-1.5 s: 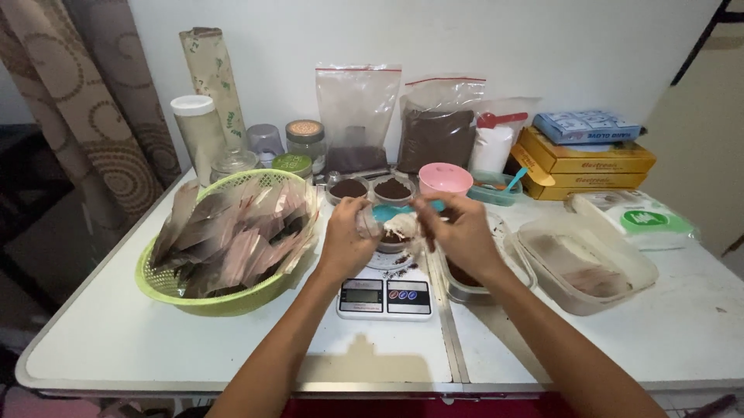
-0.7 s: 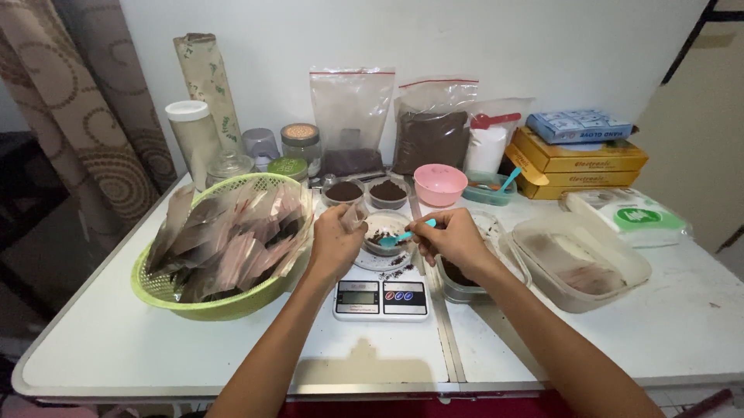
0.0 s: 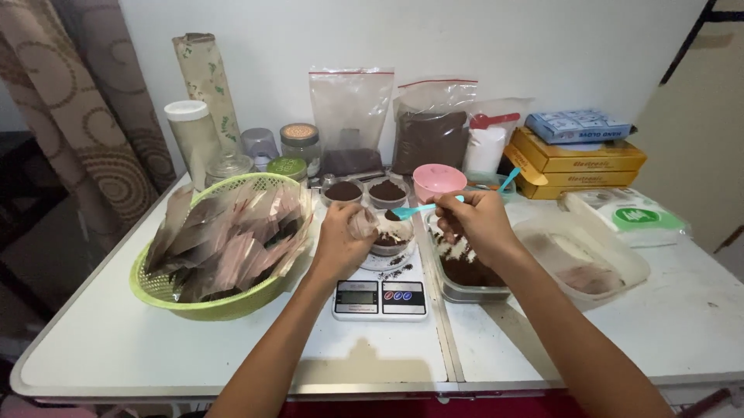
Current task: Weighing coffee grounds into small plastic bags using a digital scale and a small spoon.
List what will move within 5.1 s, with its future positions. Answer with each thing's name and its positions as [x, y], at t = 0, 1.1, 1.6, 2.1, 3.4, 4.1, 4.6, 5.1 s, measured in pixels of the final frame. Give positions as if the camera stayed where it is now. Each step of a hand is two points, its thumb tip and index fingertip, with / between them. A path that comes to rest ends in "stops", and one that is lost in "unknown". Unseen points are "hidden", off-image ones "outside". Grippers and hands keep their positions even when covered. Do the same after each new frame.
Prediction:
teal plastic spoon: [425, 208] [406, 234] [398, 236] [399, 218] [404, 241] [416, 223] [416, 217] [397, 230]
small clear zip bag: [363, 225] [352, 221] [350, 220] [351, 220] [351, 219] [351, 220] [364, 226] [375, 233]
small clear plastic cup: [389, 236] [387, 233] [386, 229] [385, 228] [381, 224] [387, 234] [387, 234] hidden
left hand: [375, 232]/[367, 218] [367, 224]/[367, 211] [366, 218]/[368, 209] [368, 219]/[368, 209] [360, 207]/[362, 205] [365, 224]/[362, 214] [376, 230]/[371, 217] [400, 247]/[390, 223]
right hand: [437, 202]/[433, 209] [409, 234]/[403, 222] [403, 240]/[395, 233] [410, 232]/[402, 226] [406, 248]/[402, 244] [424, 222]/[420, 222] [428, 215]/[421, 216] [393, 235]/[388, 229]

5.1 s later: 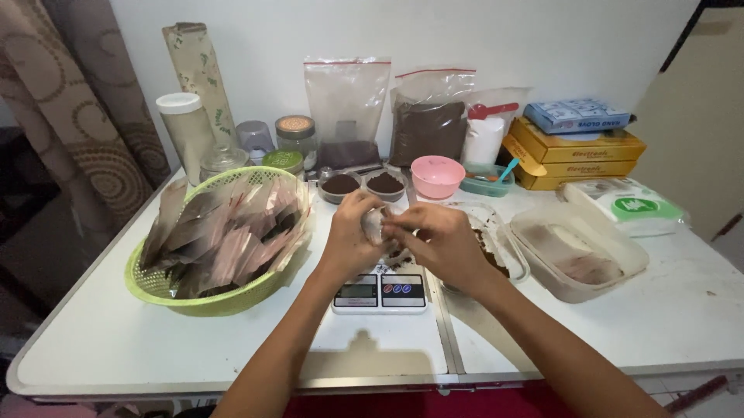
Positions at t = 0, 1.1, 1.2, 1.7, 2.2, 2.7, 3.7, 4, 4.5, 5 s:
teal plastic spoon: [395, 223] [395, 217] [392, 229] [396, 224] [409, 216] [392, 232] [420, 207] [408, 215] [397, 214] [407, 221]
small clear zip bag: [373, 226] [349, 217] [348, 214] [349, 214] [344, 214] [343, 212] [356, 214] [368, 223] [364, 221] [348, 216]
small clear plastic cup: hidden [385, 224] [383, 218] [385, 218] [381, 210] [379, 207] [387, 229] stops
left hand: [398, 240]/[388, 216] [366, 215]/[368, 207] [366, 214]/[366, 210] [368, 213]/[365, 200] [360, 207]/[357, 200] [360, 203]/[354, 199] [372, 219]/[364, 206] [381, 225]/[376, 210] [380, 226]/[374, 209] [360, 221]/[356, 210]
right hand: [391, 228]/[386, 222] [402, 226]/[396, 218] [401, 236]/[396, 229] [405, 235]/[395, 226] [409, 223]/[411, 223] [391, 233]/[388, 232] [431, 205]/[426, 208] [418, 214]/[414, 217] [396, 217]/[391, 206] [412, 224]/[409, 214]

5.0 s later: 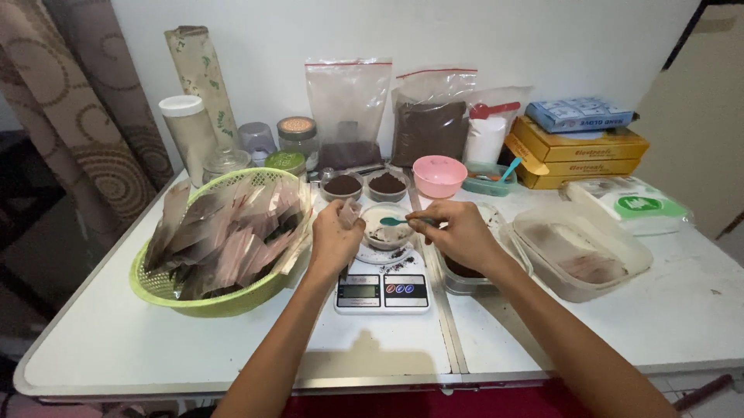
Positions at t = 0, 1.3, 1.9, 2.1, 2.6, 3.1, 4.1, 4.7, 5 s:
teal plastic spoon: [408, 222] [409, 222] [394, 236] [391, 232] [394, 226] [399, 225] [396, 219] [385, 218] [415, 196]
small clear plastic cup: [386, 228] [382, 213] [383, 209] [383, 207] [384, 212] [382, 229] stops
left hand: [361, 222]/[357, 211] [366, 214]/[359, 207] [359, 220]/[358, 203] [364, 207]/[359, 200] [358, 209]/[360, 200] [357, 219]/[350, 214] [373, 224]/[357, 189] [385, 226]/[372, 202] [370, 218]/[361, 205]
right hand: [413, 225]/[410, 215] [406, 230]/[408, 229] [394, 241]/[389, 237] [392, 238]/[386, 230] [399, 229]/[395, 224] [403, 229]/[398, 224] [401, 222]/[396, 216] [390, 227]/[387, 210] [429, 192]/[421, 195]

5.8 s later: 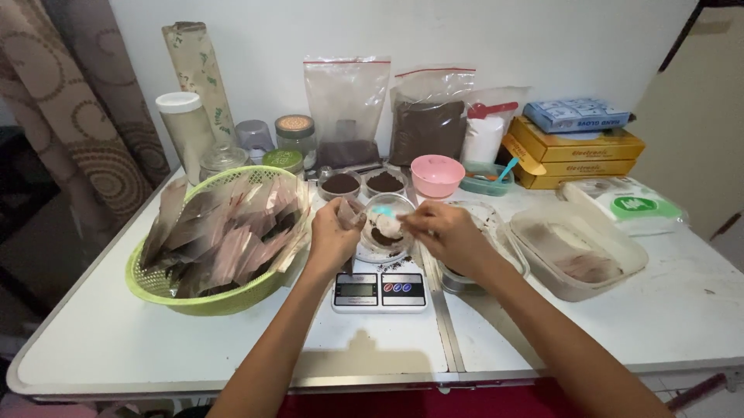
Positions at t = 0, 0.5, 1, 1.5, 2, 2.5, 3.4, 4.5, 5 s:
teal plastic spoon: [400, 216] [392, 227] [393, 224] [406, 215] [398, 233] [384, 233] [412, 202] [520, 267] [528, 269]
small clear plastic cup: [387, 221] [386, 211] [386, 205] [381, 203] [383, 204] [380, 202] [377, 219] [377, 219] [384, 217]
left hand: [365, 219]/[359, 211] [364, 211]/[357, 206] [367, 210]/[358, 207] [366, 215]/[361, 208] [354, 221]/[366, 201] [360, 209]/[353, 206] [365, 217]/[362, 205] [357, 229]/[345, 205] [355, 216]/[348, 211]
right hand: [408, 231]/[400, 221] [402, 241]/[392, 232] [403, 239]/[394, 231] [407, 227]/[407, 222] [397, 236]/[396, 234] [386, 236]/[381, 229] [419, 207]/[415, 197] [520, 259]/[521, 261] [499, 230]/[529, 247]

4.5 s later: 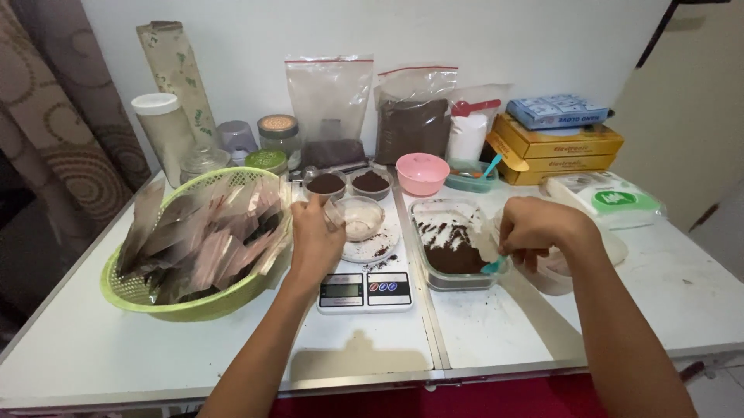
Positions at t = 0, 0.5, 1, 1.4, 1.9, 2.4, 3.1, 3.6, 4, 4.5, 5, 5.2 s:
small clear zip bag: [332, 217] [330, 219] [394, 208] [415, 210] [417, 207] [403, 213] [410, 216] [424, 214] [418, 212] [403, 201] [357, 174] [344, 177]
small clear plastic cup: [359, 218] [368, 216] [439, 188] [455, 170] [446, 159] [452, 186] [483, 184] [435, 175] [423, 186] [424, 162] [392, 201] [368, 225]
left hand: [341, 228]/[329, 204] [339, 216]/[333, 210] [422, 200]/[409, 194] [439, 190]/[430, 189] [433, 178]/[423, 180] [428, 198]/[424, 194] [437, 212]/[426, 205] [444, 226]/[429, 203] [444, 222]/[428, 202] [435, 213]/[413, 194] [396, 199]/[360, 129] [351, 167]/[348, 106]
right hand: [503, 254]/[505, 256] [483, 226]/[513, 242] [489, 154]/[509, 157] [492, 152]/[506, 149] [475, 158]/[497, 145] [471, 235]/[455, 164] [484, 234]/[474, 166] [459, 219]/[422, 156] [454, 209]/[398, 165] [428, 209]/[401, 137] [372, 232]/[394, 172] [343, 244]/[374, 178]

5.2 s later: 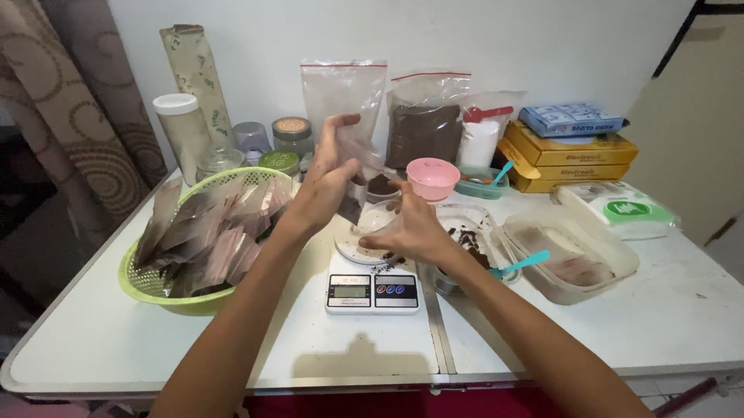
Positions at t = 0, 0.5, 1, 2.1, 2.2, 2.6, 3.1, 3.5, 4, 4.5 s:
small clear zip bag: [357, 180] [356, 179] [375, 181] [373, 200] [372, 201] [364, 208] [304, 214] [275, 154] [163, 137] [230, 231]
left hand: [364, 170]/[362, 111] [358, 169]/[354, 148] [356, 163]/[357, 149] [377, 168]/[374, 156] [372, 170]/[371, 157] [348, 172]/[353, 165] [281, 184]/[293, 173] [184, 179]/[121, 191] [230, 244]/[174, 255] [140, 212]/[156, 209]
right hand: [353, 247]/[385, 182] [375, 199]/[384, 158] [393, 167]/[388, 158] [376, 173]/[374, 162] [376, 174]/[373, 165] [367, 173]/[362, 166] [326, 189]/[326, 188] [269, 129]/[274, 143] [166, 103]/[166, 118] [236, 208]/[264, 230]

